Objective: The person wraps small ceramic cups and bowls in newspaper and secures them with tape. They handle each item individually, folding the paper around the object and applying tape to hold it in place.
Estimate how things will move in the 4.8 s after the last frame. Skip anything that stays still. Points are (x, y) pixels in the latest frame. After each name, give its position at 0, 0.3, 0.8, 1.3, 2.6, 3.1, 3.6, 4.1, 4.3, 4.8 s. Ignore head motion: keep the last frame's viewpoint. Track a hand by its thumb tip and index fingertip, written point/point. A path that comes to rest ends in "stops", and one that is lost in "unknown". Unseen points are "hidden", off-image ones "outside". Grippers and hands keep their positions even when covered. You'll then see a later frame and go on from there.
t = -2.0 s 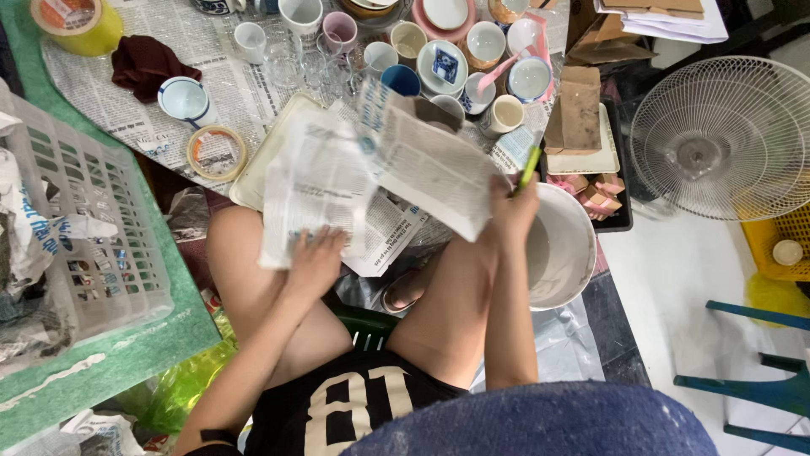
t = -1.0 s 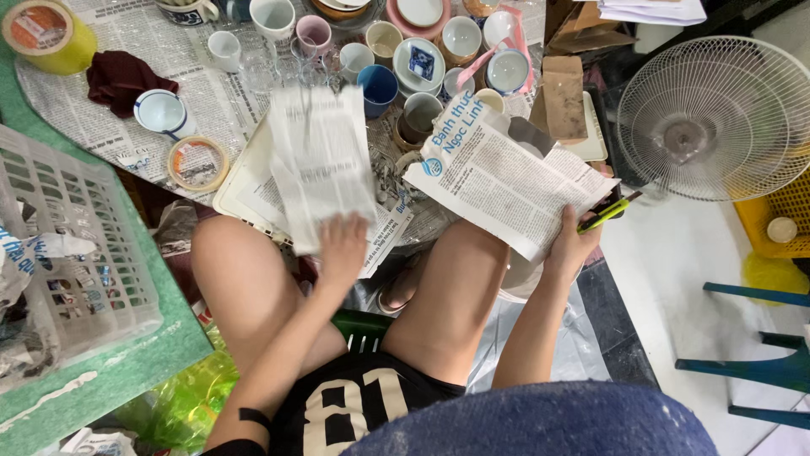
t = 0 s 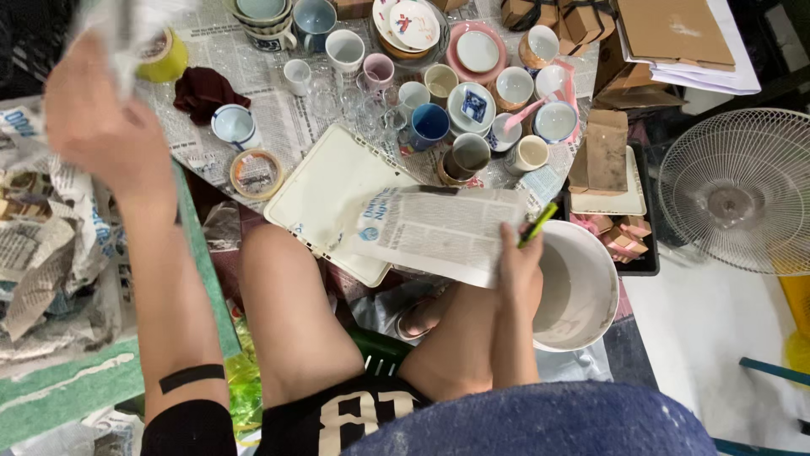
newspaper sheet with blue headline: (437, 232) (405, 214) (360, 196) (376, 208) stops
bunch of torn newspaper sheets: (133, 32) (169, 45) (181, 68) stops
yellow-green utility knife: (538, 223) (491, 221) (437, 219) (427, 241) (269, 164) (295, 157) stops
small blue patterned square dish: (473, 105) (473, 105) (473, 105) (473, 105) (473, 105) (473, 105) (480, 90) (439, 118) (435, 121) (430, 121)
left hand: (98, 89)/(100, 43) (204, 113)/(208, 95) (360, 251)/(349, 207) (372, 249)/(369, 237) (265, 183)/(254, 170) (280, 160)/(282, 153) (320, 167)/(313, 147) stops
right hand: (505, 229)/(518, 233) (464, 224)/(477, 225) (435, 231)/(441, 230) (425, 241)/(420, 238) (492, 168)/(499, 146) (494, 140)/(502, 128) (457, 122)/(471, 91) (434, 146)/(437, 116) (436, 146)/(436, 139) (444, 126)/(450, 119)

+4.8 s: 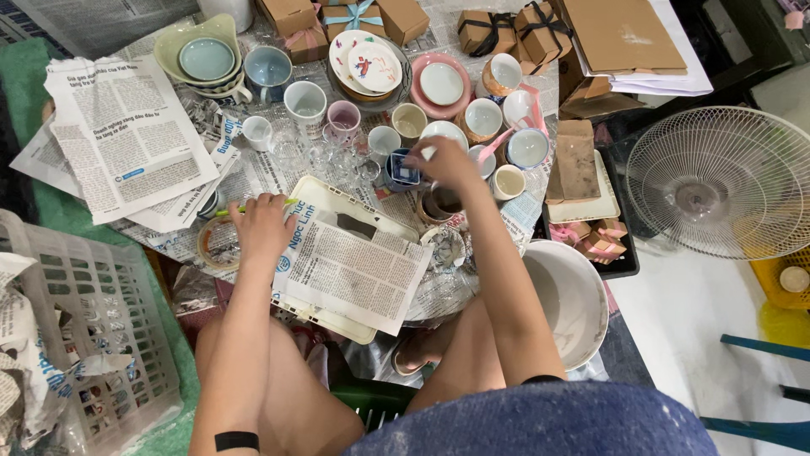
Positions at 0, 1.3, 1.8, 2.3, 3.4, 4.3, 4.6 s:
newspaper sheet with blue headline: (352, 269) (328, 267) (322, 284) (335, 268) (322, 279) stops
yellow-green utility knife: (256, 208) (238, 209) stops
small pale blue saucer: (443, 138) (343, 256) (338, 259) (344, 258) (340, 269) (342, 280) (342, 282)
left hand: (294, 218)/(283, 197) (291, 284)/(260, 259) (341, 299)/(341, 276) (343, 294)/(351, 279) (351, 297)/(342, 283) (333, 295)/(325, 287) (329, 293)/(317, 274)
right hand: (412, 163)/(418, 154) (360, 258)/(369, 234) (393, 283)/(391, 263) (387, 285)/(392, 286) (376, 291)/(369, 272) (363, 300)/(371, 285) (357, 296)/(364, 289)

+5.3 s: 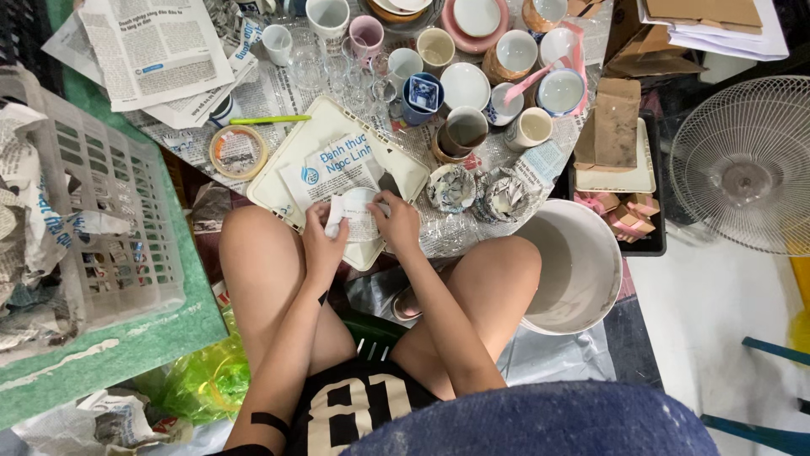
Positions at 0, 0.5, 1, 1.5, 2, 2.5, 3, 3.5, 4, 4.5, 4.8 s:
newspaper sheet with blue headline: (344, 182) (347, 192) (348, 197) (345, 200) (347, 199) (347, 196) (347, 196) (349, 195) stops
left hand: (347, 220)/(327, 206) (342, 220)/(333, 204) (342, 214)/(340, 205) (377, 261)/(376, 236) (371, 252)/(373, 230) (348, 253)/(361, 237) (352, 247)/(352, 244) (361, 235)/(358, 224) (353, 256)/(358, 239) (354, 246)/(358, 241) (352, 246)/(359, 237)
right hand: (368, 205)/(377, 202) (375, 210)/(377, 193) (378, 210)/(380, 199) (379, 210)/(380, 199) (396, 239)/(395, 215) (380, 252)/(371, 233) (375, 254)/(374, 244) (360, 251)/(365, 247) (366, 251)/(370, 239) (371, 253)/(371, 245) (380, 251)/(377, 243)

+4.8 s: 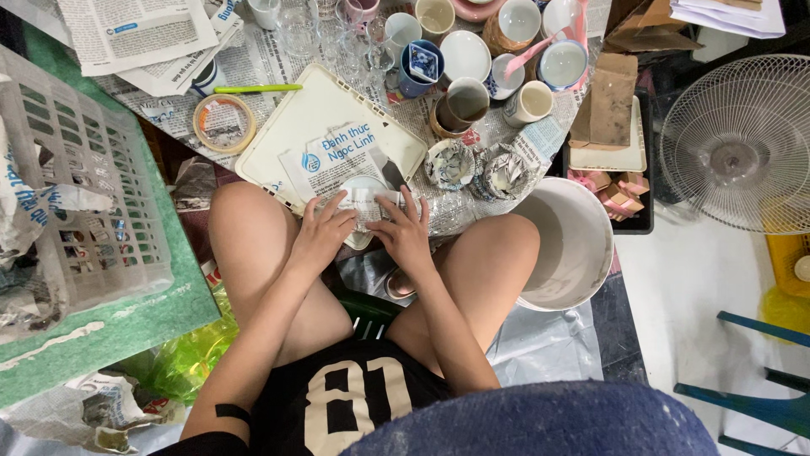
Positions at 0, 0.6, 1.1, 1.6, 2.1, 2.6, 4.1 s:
newspaper sheet with blue headline: (344, 171) (342, 168) (344, 166) (350, 163) (354, 163) (355, 162) (362, 166)
left hand: (345, 228)/(351, 220) (352, 235)/(359, 222) (348, 234)/(360, 221) (343, 227)/(354, 215) (363, 227)/(352, 217) (364, 219)/(354, 206) (350, 228)/(350, 221)
right hand: (373, 233)/(371, 226) (369, 226)/(373, 221) (381, 217)/(376, 197) (390, 212)/(385, 209) (370, 204)/(366, 198) (365, 205)/(362, 186) (369, 228)/(368, 220)

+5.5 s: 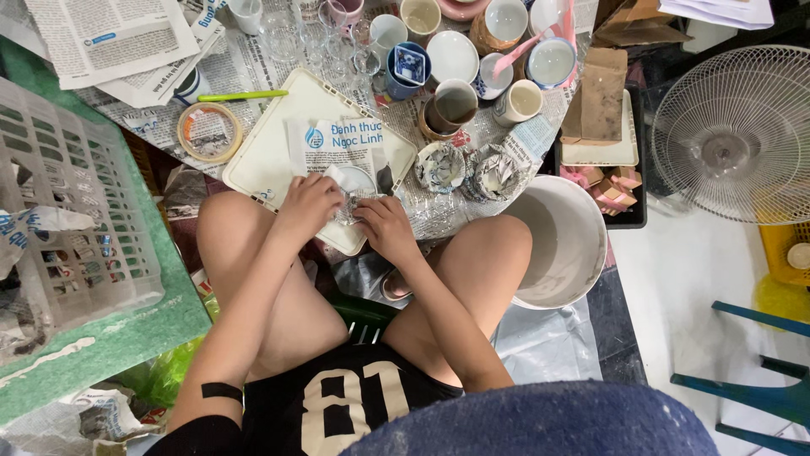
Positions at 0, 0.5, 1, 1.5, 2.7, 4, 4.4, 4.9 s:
newspaper sheet with blue headline: (342, 162) (342, 161) (346, 161) (348, 159) (368, 169) (368, 174) stops
left hand: (333, 207)/(338, 203) (326, 227)/(329, 204) (332, 224)/(342, 197) (334, 220)/(344, 202) (329, 218)/(339, 213) (322, 207)/(331, 203) (338, 228)/(338, 209) (339, 219)/(342, 207)
right hand: (359, 226)/(356, 213) (359, 224)/(357, 210) (356, 227)/(355, 210) (381, 217)/(377, 192) (356, 212)/(353, 205) (354, 227)/(355, 220) (348, 221)/(353, 213) (346, 219)/(354, 185)

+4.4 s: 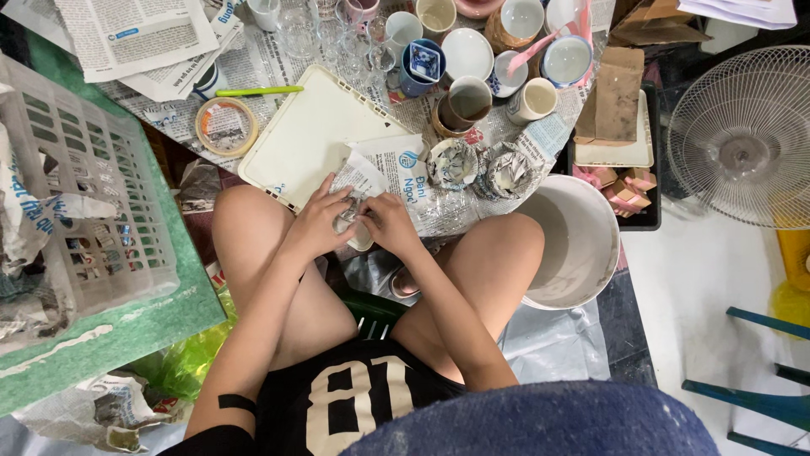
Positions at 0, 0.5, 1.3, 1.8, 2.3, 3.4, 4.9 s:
newspaper sheet with blue headline: (382, 175) (381, 180) (374, 185) (380, 191) (370, 191) (364, 191) (361, 203)
left hand: (349, 227)/(349, 208) (350, 219)/(353, 206) (352, 226)/(356, 217) (347, 223)/(351, 217) (341, 225)/(348, 223) (359, 227)/(355, 224) (340, 223)/(347, 217)
right hand: (359, 220)/(364, 213) (357, 219)/(366, 185) (371, 204)/(366, 184) (399, 234)/(389, 223) (364, 219)/(366, 209) (358, 206)/(362, 193) (389, 227)/(372, 216)

